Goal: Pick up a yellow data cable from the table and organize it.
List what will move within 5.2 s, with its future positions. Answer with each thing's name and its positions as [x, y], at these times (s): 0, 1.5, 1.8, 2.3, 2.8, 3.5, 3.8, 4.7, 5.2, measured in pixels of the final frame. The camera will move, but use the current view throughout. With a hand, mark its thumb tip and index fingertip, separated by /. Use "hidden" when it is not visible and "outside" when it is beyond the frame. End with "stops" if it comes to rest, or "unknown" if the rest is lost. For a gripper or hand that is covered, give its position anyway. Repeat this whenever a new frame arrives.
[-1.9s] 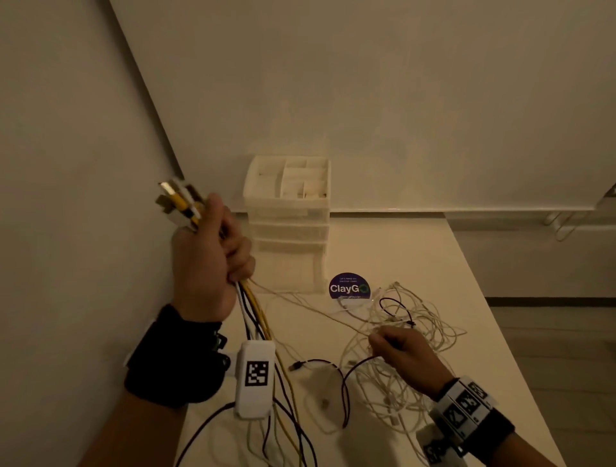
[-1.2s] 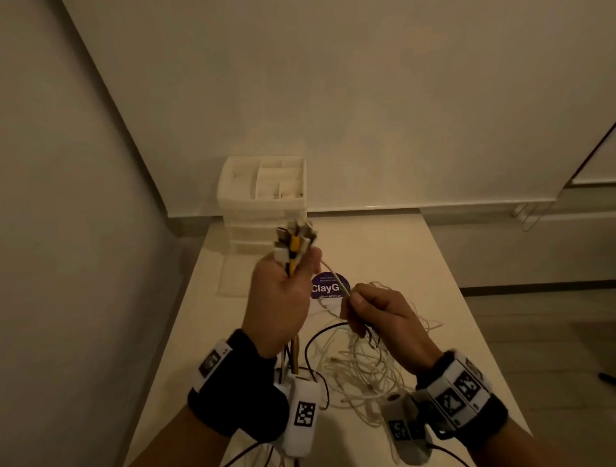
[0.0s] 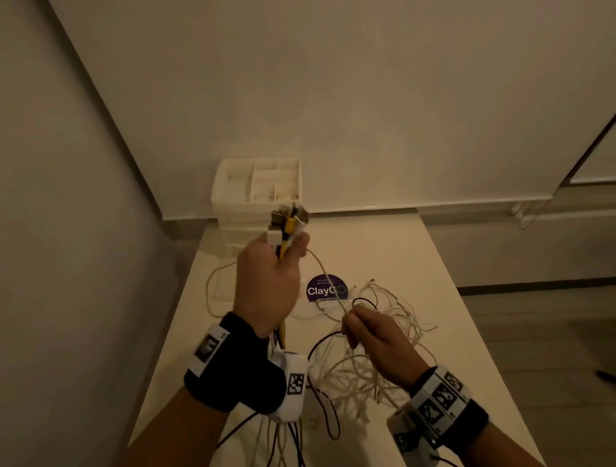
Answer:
bundle of mixed data cables: [281, 258] [260, 244] [264, 270] [198, 291] [223, 313] [178, 340] [186, 343] [188, 346] [251, 318]
white data cable: [329, 284] [315, 227] [320, 260] [251, 377] [269, 439] hidden hidden hidden hidden
white data cable: hidden hidden hidden hidden hidden hidden [309, 450] [316, 395] [360, 319]
left hand: [304, 231]/[306, 257] [277, 212]/[283, 208] [287, 240]/[293, 234] [217, 258]/[209, 281] [243, 274]/[223, 306] [161, 295]/[164, 331] [168, 303]/[169, 337] [191, 291]/[185, 326] [263, 268]/[250, 307]
right hand: [348, 315]/[348, 337] [374, 333]/[367, 322] [331, 311]/[328, 271] unknown

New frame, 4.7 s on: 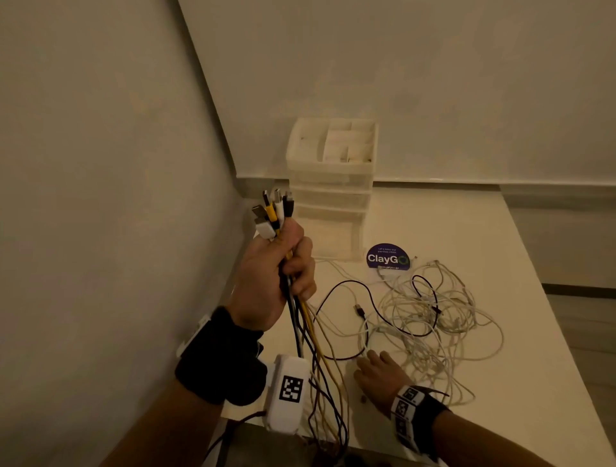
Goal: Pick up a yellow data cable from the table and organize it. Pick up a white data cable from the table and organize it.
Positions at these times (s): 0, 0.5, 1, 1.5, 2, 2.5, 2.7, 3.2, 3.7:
bundle of mixed data cables: [286, 270] [339, 256] [410, 238] [409, 235] [346, 208] [416, 246] [380, 212] [374, 220] [405, 236]
white data cable: [371, 351] [434, 283] [437, 268] [430, 259] [409, 287] [450, 257] [432, 234] [433, 253] [440, 243]
left hand: [293, 221]/[283, 253] [354, 211]/[339, 246] [449, 217]/[441, 231] [433, 207]/[434, 244] [359, 160]/[352, 206] [447, 232]/[439, 257] [407, 186]/[402, 219] [403, 195]/[398, 204] [427, 218]/[424, 236]
right hand: [369, 385]/[360, 366] [440, 252]/[429, 245] [448, 229]/[441, 234] [427, 252]/[445, 256] [439, 291]/[442, 316] [458, 233]/[444, 262] [452, 254]/[449, 280] [447, 258]/[446, 281] [452, 246]/[437, 265]

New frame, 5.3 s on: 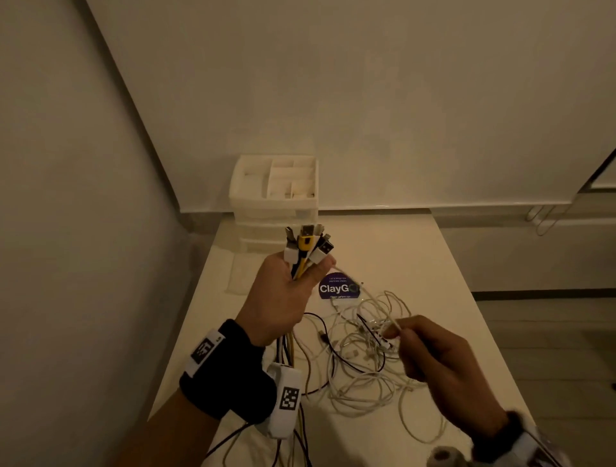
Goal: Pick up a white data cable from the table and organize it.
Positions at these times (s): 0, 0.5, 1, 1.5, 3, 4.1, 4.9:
bundle of mixed data cables: [296, 277] [266, 296] [231, 317] [191, 341] [198, 301] [237, 295] [291, 287]
black data cable: [342, 358] [342, 358] [342, 358] [342, 358] [313, 344] [343, 328] [325, 313]

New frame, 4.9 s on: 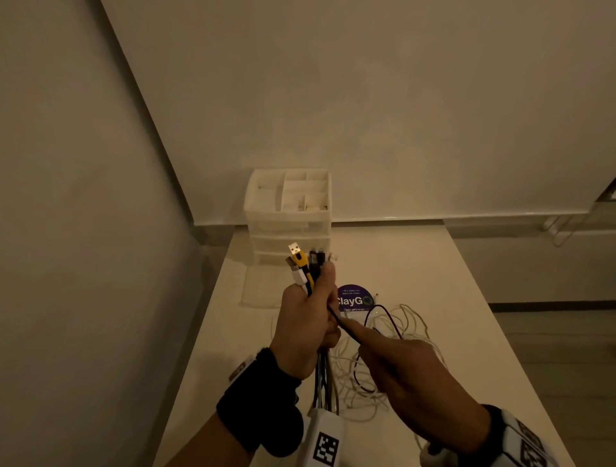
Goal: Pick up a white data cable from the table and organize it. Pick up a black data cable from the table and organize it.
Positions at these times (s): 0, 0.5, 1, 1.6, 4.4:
bundle of mixed data cables: [314, 303] [233, 262] [360, 310] [239, 253] hidden
black data cable: [348, 329] [332, 347] [390, 338] [342, 281] hidden
left hand: [331, 264]/[330, 302] [222, 207]/[235, 251] [389, 303]/[385, 317] [258, 210]/[275, 243] unknown
right hand: [364, 354]/[340, 315] [384, 365]/[389, 387] [397, 307]/[395, 341] [400, 345]/[404, 374] unknown

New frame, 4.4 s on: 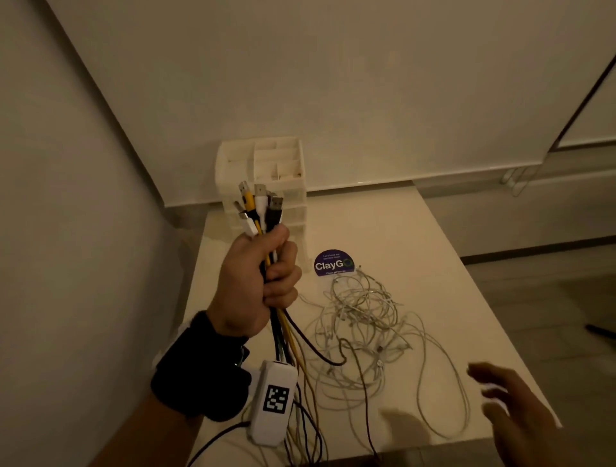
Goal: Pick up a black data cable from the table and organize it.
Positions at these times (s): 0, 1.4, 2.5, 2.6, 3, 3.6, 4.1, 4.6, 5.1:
bundle of mixed data cables: hidden [248, 263] [248, 257] [248, 255] [256, 240] [263, 236] [299, 198] [260, 218] [180, 200]
white data cable: hidden [363, 289] [363, 289] [363, 289] [355, 286] [359, 232] [329, 207] [300, 252] [294, 290]

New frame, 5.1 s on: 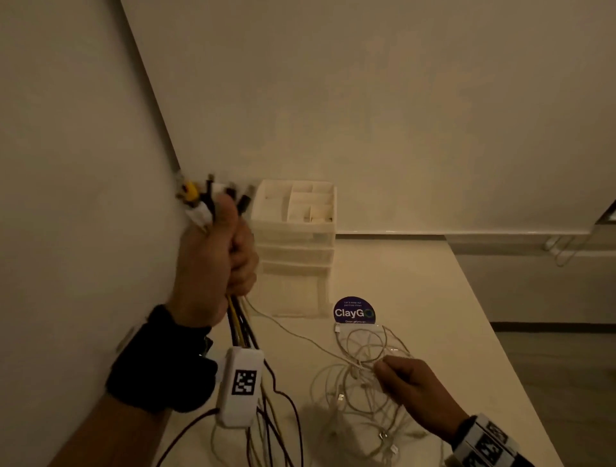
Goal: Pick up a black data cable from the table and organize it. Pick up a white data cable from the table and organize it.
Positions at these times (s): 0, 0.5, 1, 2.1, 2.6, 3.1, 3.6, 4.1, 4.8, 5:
bundle of mixed data cables: [223, 250] [337, 306] [243, 270] [229, 262] [229, 293] [228, 328] [226, 368] [213, 367] [202, 392] [226, 375]
white data cable: [313, 343] [375, 318] [329, 291] [323, 291] hidden hidden hidden hidden hidden hidden
white data cable: hidden hidden hidden hidden [353, 447] [353, 447] [353, 447] [353, 447] [343, 433] [337, 416]
left hand: [226, 191]/[234, 242] [368, 301]/[376, 293] [271, 240]/[268, 260] [244, 231]/[256, 254] unknown
right hand: [375, 358]/[393, 391] [388, 305]/[380, 337] [401, 334]/[420, 365] [404, 348]/[407, 375] unknown

